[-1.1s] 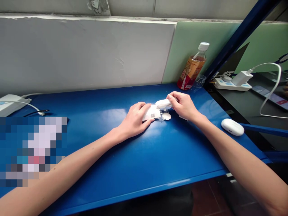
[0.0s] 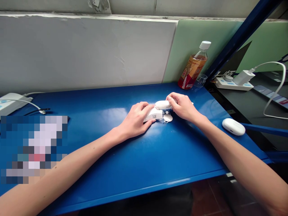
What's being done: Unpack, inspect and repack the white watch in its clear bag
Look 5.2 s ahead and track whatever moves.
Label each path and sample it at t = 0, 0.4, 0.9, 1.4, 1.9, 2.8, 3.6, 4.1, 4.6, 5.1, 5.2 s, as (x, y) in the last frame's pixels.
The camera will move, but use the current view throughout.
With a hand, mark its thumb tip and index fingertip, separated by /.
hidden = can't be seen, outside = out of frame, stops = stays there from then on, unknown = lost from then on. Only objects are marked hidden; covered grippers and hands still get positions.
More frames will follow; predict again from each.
white wristwatch: (163, 105) (167, 108) (163, 111) (163, 110) (161, 110) hidden hidden hidden hidden hidden hidden
right hand: (168, 99)/(167, 104) (171, 101)/(171, 106) (163, 105)/(162, 106) (165, 113)/(161, 109) (164, 111)/(163, 109) (167, 109)/(159, 105) (168, 106)/(163, 102) (162, 112)/(159, 110) (161, 111)/(157, 113) (163, 108)/(159, 106) (163, 109)/(159, 105)

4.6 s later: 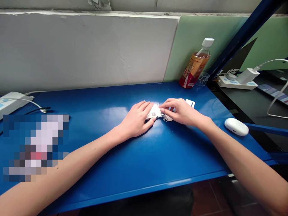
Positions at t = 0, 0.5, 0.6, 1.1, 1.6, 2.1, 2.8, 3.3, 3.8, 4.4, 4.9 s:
right hand: (161, 111)/(158, 112) (164, 108)/(160, 106) (163, 108)/(160, 105) (162, 110)/(158, 110) (165, 114)/(161, 115) (163, 115)/(159, 117) (163, 117)/(154, 116) (160, 114)/(158, 118) (163, 115)/(158, 118) (166, 116)/(160, 114) (165, 116)/(159, 111)

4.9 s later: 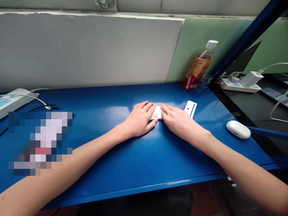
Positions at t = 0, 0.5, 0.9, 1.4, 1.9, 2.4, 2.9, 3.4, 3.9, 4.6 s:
white wristwatch: hidden hidden hidden (166, 104) (160, 118) (158, 114) (159, 113) stops
clear plastic bag with white insert and round tag: (156, 113) (156, 112) (158, 111) (161, 108) (161, 121) (158, 117) (159, 117) (160, 116) stops
left hand: (156, 121)/(156, 107) (157, 120)/(156, 107) (158, 118)/(158, 99) (153, 120)/(158, 97) (161, 133)/(165, 108) (163, 129)/(157, 105) (159, 131)/(157, 106) (159, 132)/(156, 105) stops
right hand: (167, 116)/(161, 111) (160, 117)/(159, 114) (168, 108)/(158, 104) (171, 99)/(168, 100) (162, 107)/(160, 108) (166, 128)/(159, 104) (167, 129)/(160, 104) (168, 129)/(161, 103) (170, 128)/(163, 101) (169, 127)/(164, 101)

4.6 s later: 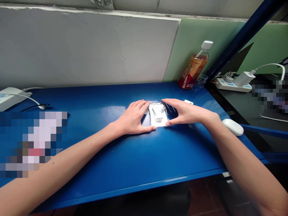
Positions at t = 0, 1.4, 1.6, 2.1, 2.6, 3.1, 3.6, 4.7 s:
clear plastic bag with white insert and round tag: (158, 115) (155, 113) (156, 114) (155, 114) (155, 111) (157, 112) (155, 113) (151, 115)
left hand: (155, 129)/(152, 103) (147, 114)/(151, 103) (153, 118)/(151, 107) (154, 125)/(152, 107) (152, 116)/(151, 108) (151, 116)/(152, 104) (153, 122)/(150, 108) (148, 124)/(151, 105)
right hand: (166, 126)/(161, 100) (164, 114)/(159, 101) (164, 121)/(159, 105) (166, 125)/(159, 106) (165, 118)/(158, 110) (163, 105)/(161, 107) (163, 122)/(158, 106) (165, 116)/(156, 111)

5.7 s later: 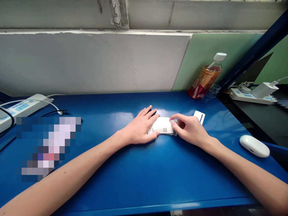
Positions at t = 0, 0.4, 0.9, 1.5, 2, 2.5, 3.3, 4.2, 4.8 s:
white wristwatch: hidden hidden hidden hidden (176, 121) (177, 122) (194, 107) (174, 107) (170, 110)
clear plastic bag with white insert and round tag: (162, 125) (160, 124) (161, 123) (161, 123) (160, 122) (160, 123) (160, 124) (156, 124) (156, 124)
left hand: (158, 134)/(160, 117) (160, 135)/(160, 116) (161, 131)/(160, 119) (161, 132)/(159, 118) (159, 131)/(158, 116) (162, 131)/(158, 117) (161, 133)/(158, 114) (179, 128)/(181, 141) (174, 128)/(181, 139)
right hand: (174, 123)/(170, 122) (174, 122)/(170, 123) (173, 125)/(166, 121) (174, 124)/(169, 120) (177, 126)/(173, 116) (173, 126)/(172, 120) (193, 103)/(188, 109) (174, 102)/(165, 106) (168, 106)/(156, 105)

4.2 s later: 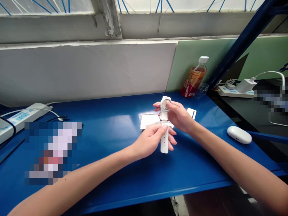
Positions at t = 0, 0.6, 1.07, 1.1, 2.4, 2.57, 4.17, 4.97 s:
left hand: (171, 124)/(175, 135) (168, 124)/(174, 134) (167, 125)/(177, 136) (167, 126)/(178, 136) (172, 126)/(175, 129) (173, 127)/(179, 134) unknown
right hand: (165, 101)/(158, 105) (161, 106)/(150, 105) (159, 110)/(150, 109) (159, 110)/(150, 109) (170, 99)/(165, 104) (165, 103)/(158, 104) (164, 106)/(157, 99) (164, 108)/(156, 99)

